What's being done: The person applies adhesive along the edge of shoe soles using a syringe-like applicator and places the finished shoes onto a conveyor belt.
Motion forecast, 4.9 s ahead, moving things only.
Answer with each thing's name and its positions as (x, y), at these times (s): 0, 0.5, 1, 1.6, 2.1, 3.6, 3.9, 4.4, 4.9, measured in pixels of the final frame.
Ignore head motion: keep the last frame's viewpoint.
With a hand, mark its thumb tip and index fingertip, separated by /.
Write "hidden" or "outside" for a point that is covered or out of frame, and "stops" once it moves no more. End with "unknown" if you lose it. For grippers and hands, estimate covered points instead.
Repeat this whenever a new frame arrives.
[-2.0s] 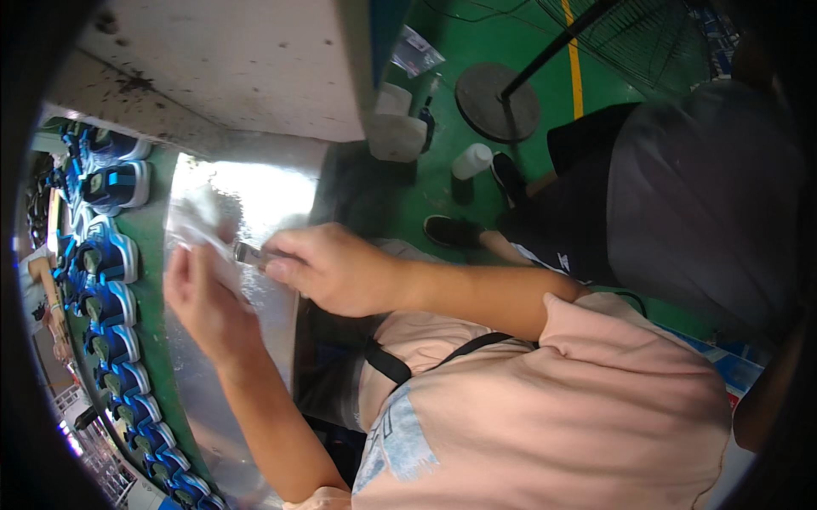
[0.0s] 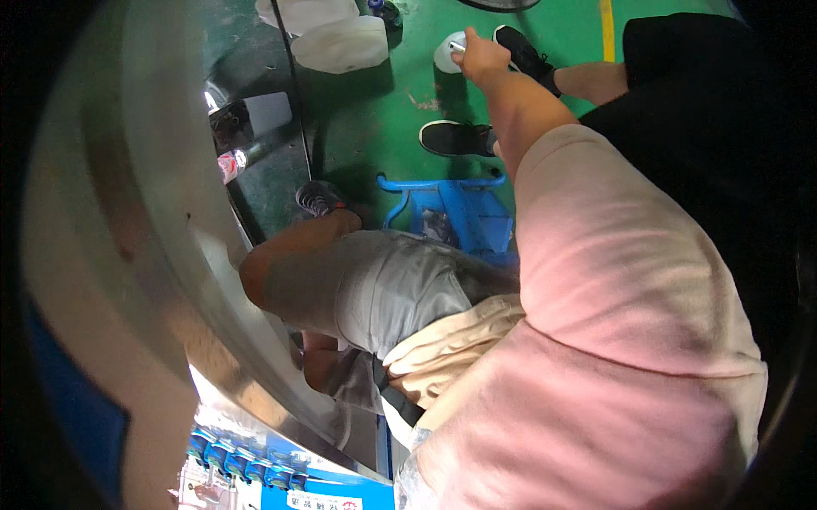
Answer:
clear syringe with taped grips: (460, 48) (397, 199) outside outside outside (336, 489) stops
white plastic bottle: (451, 54) (376, 271) outside outside outside outside stops
right hand: (451, 56)/(468, 38) (394, 217)/(370, 172) outside outside outside (350, 498)/(353, 490) (355, 501)/(359, 494) (362, 503)/(366, 498) (355, 503)/(361, 496)

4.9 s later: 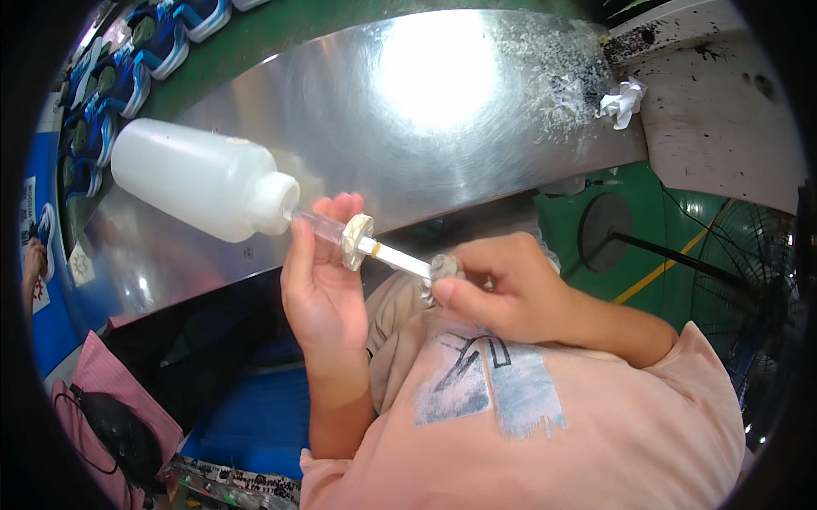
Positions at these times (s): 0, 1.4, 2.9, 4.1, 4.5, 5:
clear syringe with taped grips: (356, 241) (674, 314) (643, 184) (549, 75) (560, 77) (594, 150)
crumpled white tissue: (622, 103) (622, 103) (619, 89) (495, 34) (521, 24) (614, 87)
white plastic bottle: (202, 180) (636, 282) hidden (565, 215) stops
left hand: (306, 231)/(325, 209) (600, 301)/(625, 275) (618, 62)/(604, 62) (506, 49)/(494, 31) (525, 51)/(505, 19) (600, 93)/(595, 96)
right hand: (438, 286)/(449, 288) (647, 294)/(657, 285) (639, 174)/(640, 151) (528, 70)/(533, 54) (559, 74)/(562, 74) (591, 171)/(592, 187)

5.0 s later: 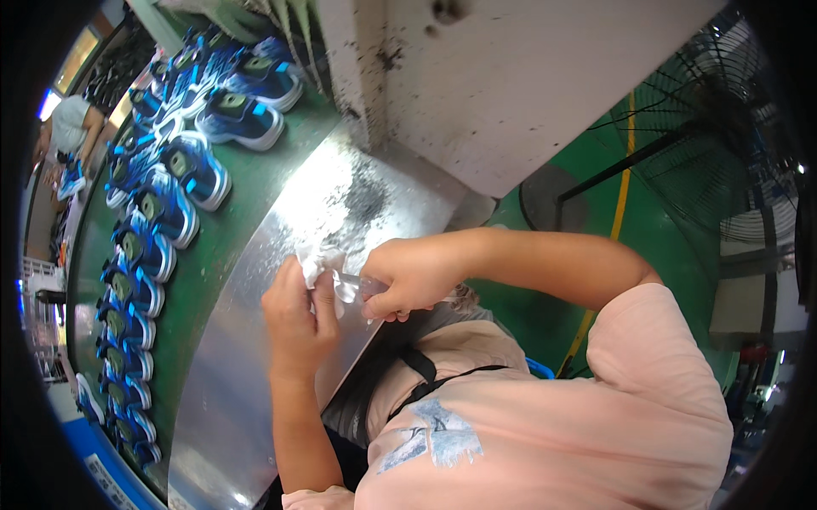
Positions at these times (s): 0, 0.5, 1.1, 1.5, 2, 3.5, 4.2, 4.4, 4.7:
clear syringe with taped grips: (373, 288) (455, 208) (300, 239) (184, 375) (251, 395) (181, 293) (249, 239) (344, 202) (393, 227)
crumpled white tissue: (319, 265) (386, 158) (391, 154) stops
small white syringe nozzle: hidden hidden (235, 269) (106, 384) (187, 399) (136, 243) (208, 190) hidden hidden
blue and white sneaker: hidden hidden (122, 389) (122, 389) (122, 389) (136, 454) (155, 463) (177, 458) (199, 448)
left hand: (322, 272)/(324, 272) (392, 167)/(370, 160) (242, 282)/(236, 235) (96, 392)/(103, 370) (147, 426)/(172, 403) (154, 483)/(152, 476) (176, 500)/(169, 488) (206, 499)/(196, 491) (229, 488)/(203, 474)
right hand: (377, 312)/(397, 310) (422, 189)/(422, 203) (246, 245)/(265, 272) (171, 391)/(167, 349) (241, 402)/(232, 384) (178, 301)/(181, 284) (254, 262)/(252, 240) (351, 219)/(347, 195) (378, 230)/(377, 211)

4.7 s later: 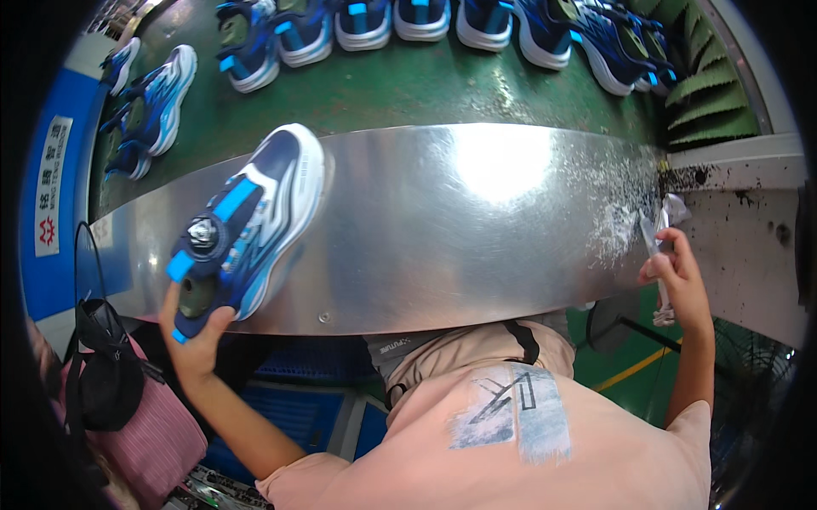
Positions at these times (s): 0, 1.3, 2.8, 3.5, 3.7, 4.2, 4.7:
clear syringe with taped grips: (664, 261) (668, 237) (694, 271) (689, 248) (418, 217) (245, 260) (267, 272)
small white syringe nozzle: hidden hidden (678, 238) (610, 196) (300, 251) (239, 286) (304, 288)
blue and white sneaker: (249, 229) (147, 111) (313, 259) (392, 290) (385, 285) (404, 285) (401, 287)
left hand: (233, 314)/(200, 258) (164, 130)/(126, 141) (267, 295)/(264, 210) (449, 361)/(456, 344) (449, 370)/(452, 350) (447, 380)/(448, 354) (447, 378)/(449, 351)
right hand: (660, 253)/(659, 238) (672, 258)/(667, 211) (721, 311)/(686, 249) (769, 335)/(682, 203) (714, 157)/(381, 170) (121, 205)/(234, 236) (153, 292)/(323, 225)

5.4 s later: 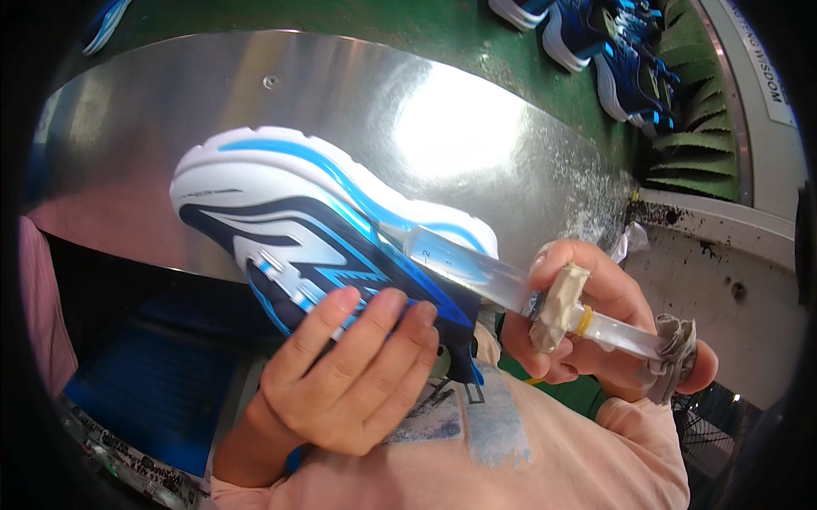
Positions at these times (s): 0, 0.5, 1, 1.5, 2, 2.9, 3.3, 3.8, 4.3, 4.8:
clear syringe with taped grips: (536, 298) (584, 300) (594, 263) (577, 282) (563, 325) (534, 270) (614, 323) (608, 317) (592, 297) (557, 327)
small white syringe nozzle: (392, 235) (480, 265) (568, 224) hidden hidden (387, 248) (509, 282) (560, 264) (565, 231) (536, 232)
blue and white sneaker: (334, 240) (396, 248) (481, 214) (519, 226) (532, 250) (352, 281) (381, 286) (422, 248) (441, 212) (450, 163)
left hand: (406, 359)/(414, 336) (408, 332)/(424, 310) (465, 262)/(486, 183) (523, 217)/(513, 160) (563, 170)/(512, 187) (342, 344)/(351, 364) (361, 344)/(365, 363) (385, 299)/(392, 263) (393, 256)/(429, 138) (437, 183)/(431, 75)
right hand: (728, 353)/(531, 265) (694, 314)/(568, 283) (668, 271)/(549, 249) (584, 263)/(572, 260) (580, 392)/(549, 290) (713, 241)/(474, 256) (741, 350)/(610, 295) (688, 352)/(603, 291) (661, 322)/(556, 289) (611, 427)/(558, 315)

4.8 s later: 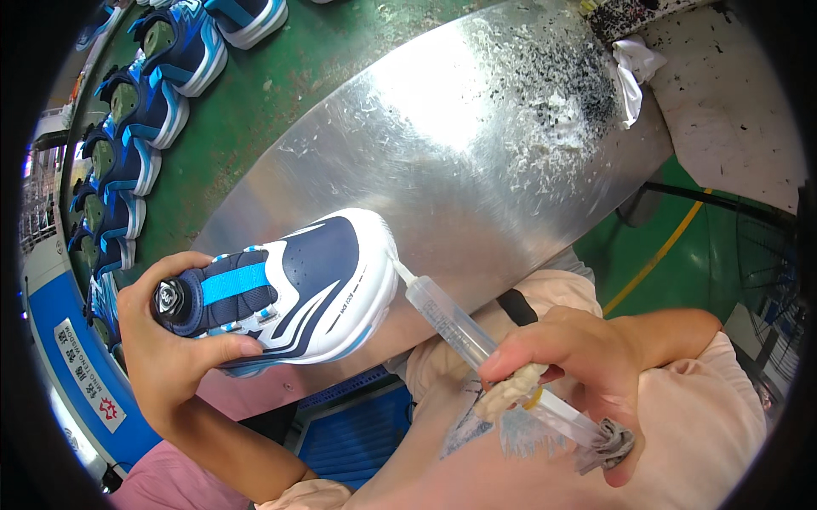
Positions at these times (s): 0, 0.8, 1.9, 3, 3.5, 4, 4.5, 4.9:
clear syringe with taped grips: (498, 367) (604, 125) (626, 149) (172, 403) (180, 398) (284, 416) (549, 363) (582, 276)
small white syringe nozzle: (403, 272) (530, 36) hidden (196, 401) (209, 383) (254, 364) (410, 355) (446, 305)
blue and white sneaker: (281, 293) (93, 310) hidden hidden hidden hidden hidden hidden
blue and white sneaker: hidden hidden (209, 433) (318, 345) (325, 338) (314, 345) (334, 359) (354, 350)
left hand: (265, 346)/(209, 268) (73, 262)/(71, 281) (245, 443)/(169, 416) (395, 432)/(390, 414) (397, 436)/(390, 415) (399, 426)/(398, 411) (391, 415)/(385, 402) (394, 414)/(362, 388)
right hand: (633, 464)/(487, 357) (597, 172)/(597, 50) (586, 138)/(539, 59) unknown

